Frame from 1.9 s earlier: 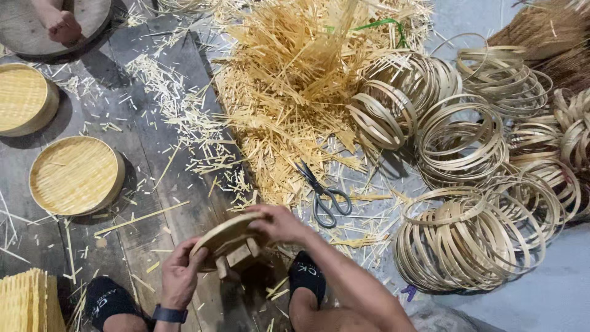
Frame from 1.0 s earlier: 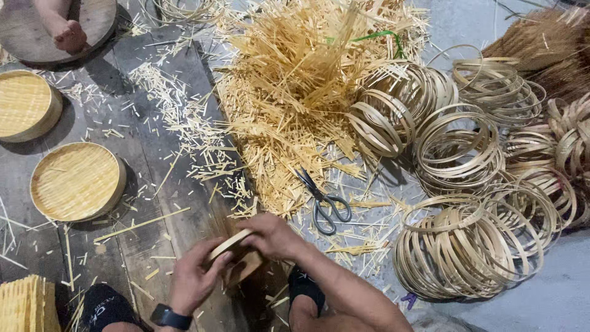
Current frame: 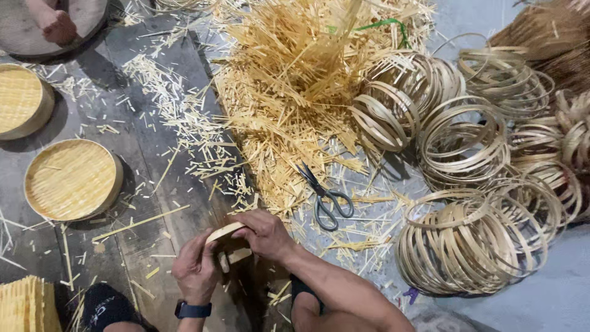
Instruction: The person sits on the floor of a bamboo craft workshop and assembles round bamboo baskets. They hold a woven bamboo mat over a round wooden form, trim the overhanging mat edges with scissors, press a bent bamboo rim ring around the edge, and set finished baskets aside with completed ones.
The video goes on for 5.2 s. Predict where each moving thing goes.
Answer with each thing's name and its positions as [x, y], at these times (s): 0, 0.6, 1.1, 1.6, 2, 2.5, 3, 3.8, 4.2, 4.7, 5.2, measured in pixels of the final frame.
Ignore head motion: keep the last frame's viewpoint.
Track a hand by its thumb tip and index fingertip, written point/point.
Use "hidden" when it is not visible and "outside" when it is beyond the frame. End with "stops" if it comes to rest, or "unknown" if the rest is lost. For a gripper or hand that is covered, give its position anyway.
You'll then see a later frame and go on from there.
round woven bamboo basket: [224, 232] [228, 233] [236, 230] [237, 237] [236, 235] [235, 239] [213, 260] [201, 248] [202, 241] [199, 237] [192, 231]
round wooden form: [234, 251] [245, 238] [250, 235] [247, 244] [244, 245] [241, 247] [257, 261] [281, 279] [281, 280] [279, 273] [283, 267]
left hand: [211, 241]/[208, 230] [228, 251]/[211, 230] [238, 252]/[224, 230] [224, 245]/[226, 243] [223, 237]/[222, 238] [213, 242]/[214, 244] [171, 261]/[182, 258] [191, 273]/[195, 270] [189, 270]/[193, 265] [186, 263]/[189, 267] [167, 271]/[180, 253]
right hand: [234, 233]/[233, 219] [249, 247]/[262, 205] [250, 267]/[266, 213] [247, 284]/[265, 239] [244, 282]/[263, 239] [239, 291]/[263, 244] [280, 278]/[280, 242] [298, 302]/[289, 261] [280, 304]/[276, 266] [274, 291]/[272, 268] [277, 279]/[272, 262]

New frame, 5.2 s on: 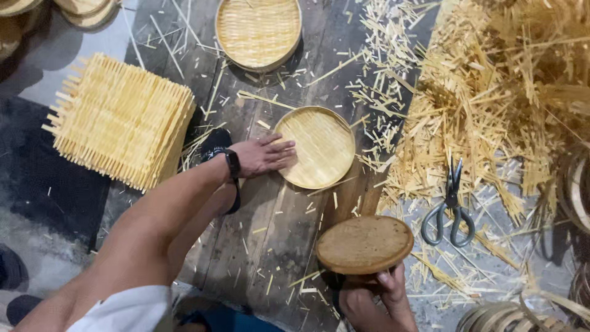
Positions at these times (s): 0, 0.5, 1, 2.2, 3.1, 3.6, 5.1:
round woven bamboo basket: [314, 148] [286, 38] [262, 23] [257, 46] stops
round wooden form: [364, 244] [372, 244] [371, 242] [326, 196] [326, 196] [326, 196] hidden
square woven bamboo mat: [120, 120] [120, 120] [120, 120] [120, 120] [177, 131] [175, 124] [324, 189]
left hand: [274, 166]/[294, 160] [258, 93]/[267, 70] [250, 65]/[259, 57] [233, 141]/[212, 126] [201, 144]/[177, 128] [212, 149]/[187, 135] [314, 208]/[309, 203]
right hand: [381, 269]/[371, 240] [391, 266]/[388, 238] [388, 256]/[389, 227] [362, 252]/[361, 248] [374, 264]/[371, 259] [372, 259]/[368, 254] [379, 232]/[384, 226]

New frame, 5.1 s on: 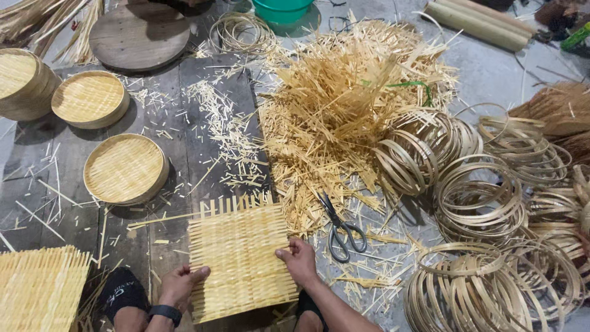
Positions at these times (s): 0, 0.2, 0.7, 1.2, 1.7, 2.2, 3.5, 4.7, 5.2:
square woven bamboo mat: [242, 258] [243, 260] [240, 252] [237, 252] [246, 246] [256, 242] [231, 270] [234, 280] [234, 280]
bamboo rim ring: hidden hidden hidden hidden hidden hidden [415, 265] [261, 319] [263, 318]
bunch of bamboo rings: [480, 194] [480, 194] [480, 194] [480, 194] [488, 185] [498, 192] [408, 260] stops
left hand: [212, 262]/[208, 262] [215, 261]/[212, 259] [210, 258]/[195, 251] [239, 303]/[247, 262] [251, 301]/[261, 252] [263, 297]/[270, 245] [231, 321]/[244, 273] [208, 259]/[222, 256] [205, 264]/[217, 271]
right hand: [276, 250]/[278, 244] [276, 251]/[283, 247] [275, 248]/[281, 243] [281, 249]/[291, 239] [453, 206]/[478, 198] [467, 186]/[465, 192] [416, 290]/[418, 289] [245, 290]/[237, 264] [250, 265]/[239, 254]

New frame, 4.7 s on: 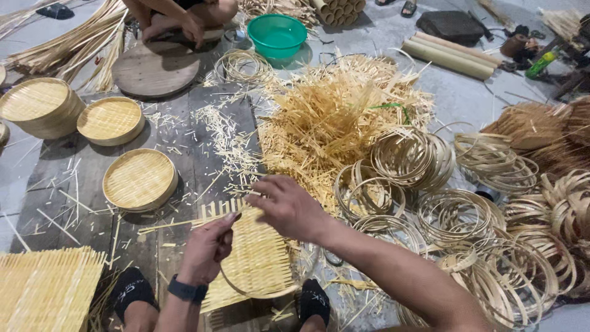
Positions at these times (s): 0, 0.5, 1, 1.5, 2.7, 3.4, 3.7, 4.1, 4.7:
bamboo rim ring: [267, 254] [268, 255] [274, 268] [239, 268] [240, 258] [237, 246] [243, 242] [242, 259] [242, 247]
left hand: [228, 216]/[237, 218] [225, 221]/[234, 228] [227, 216]/[241, 227] [215, 208]/[228, 239] [185, 221]/[186, 242] [176, 231]/[186, 242] [184, 227]/[194, 235] [198, 212]/[197, 228] [205, 238]/[201, 234]
right hand: [257, 224]/[252, 205] [260, 212]/[253, 204] [241, 226]/[250, 219] [234, 232]/[231, 227] [287, 202]/[276, 216] [289, 203]/[276, 205] [289, 200]/[276, 204] [280, 202]/[276, 214] [276, 224]/[278, 218]

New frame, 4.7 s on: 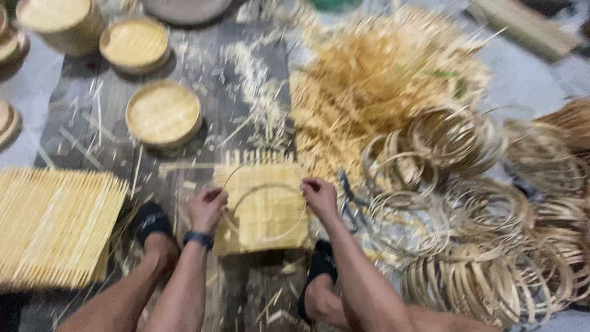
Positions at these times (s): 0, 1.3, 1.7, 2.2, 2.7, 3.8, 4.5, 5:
square woven bamboo mat: [262, 205] [262, 205] [262, 205] [268, 195] [271, 194] [267, 203] [264, 207] [268, 206]
bamboo rim ring: [264, 203] [257, 207] [259, 200] [267, 188] [268, 187] [268, 195] [262, 198] [266, 203]
left hand: [228, 188]/[224, 183] [227, 200]/[220, 196] [233, 193]/[227, 190] [255, 154]/[257, 153] [258, 155]/[260, 157] [265, 153]/[259, 164] [234, 174]/[233, 181] [269, 177]/[255, 164]
right hand: [301, 186]/[303, 179] [288, 191]/[292, 189] [289, 187]/[292, 183] [246, 226]/[242, 201] [242, 222]/[243, 206] [280, 158]/[283, 176] [239, 166]/[249, 168] [283, 178]/[289, 166]

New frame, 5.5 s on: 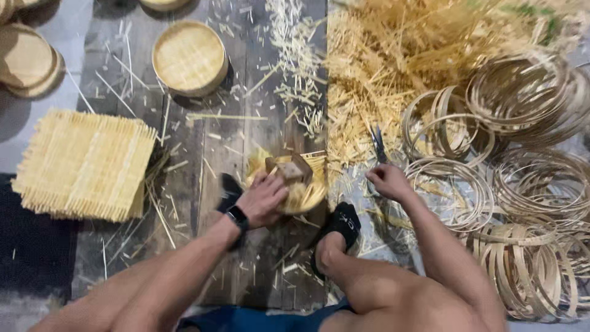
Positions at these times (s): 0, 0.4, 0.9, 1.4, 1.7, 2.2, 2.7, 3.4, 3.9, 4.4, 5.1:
round wooden form: [291, 175] [293, 161] [296, 154] [290, 157] [292, 156] [295, 157] [298, 157] [291, 161] [297, 161] stops
square woven bamboo mat: [288, 184] [293, 163] [295, 154] [288, 157] [293, 159] stops
dark metal scissors: [381, 162] [384, 155] [381, 171] [333, 169] [343, 169] [340, 159] [346, 159] [335, 156] [338, 157] [327, 153] [330, 152]
left hand: [276, 210]/[285, 192] [299, 185]/[277, 146] [310, 179]/[309, 142] [300, 172]/[274, 138] [308, 170]/[287, 136] [308, 174]/[295, 135] [303, 180]/[301, 137] [307, 178]/[298, 137] [296, 172]/[288, 136] [287, 171]/[303, 143] [300, 182]/[287, 137]
right hand: [363, 174]/[370, 174] [376, 170]/[397, 158] [364, 177]/[369, 188] [321, 169]/[330, 184] [341, 177]/[359, 169] [346, 163]/[359, 157] [351, 163]/[359, 158] [343, 156]/[350, 149] [342, 161]/[355, 152] [339, 160]/[352, 147] [339, 160]/[354, 145]

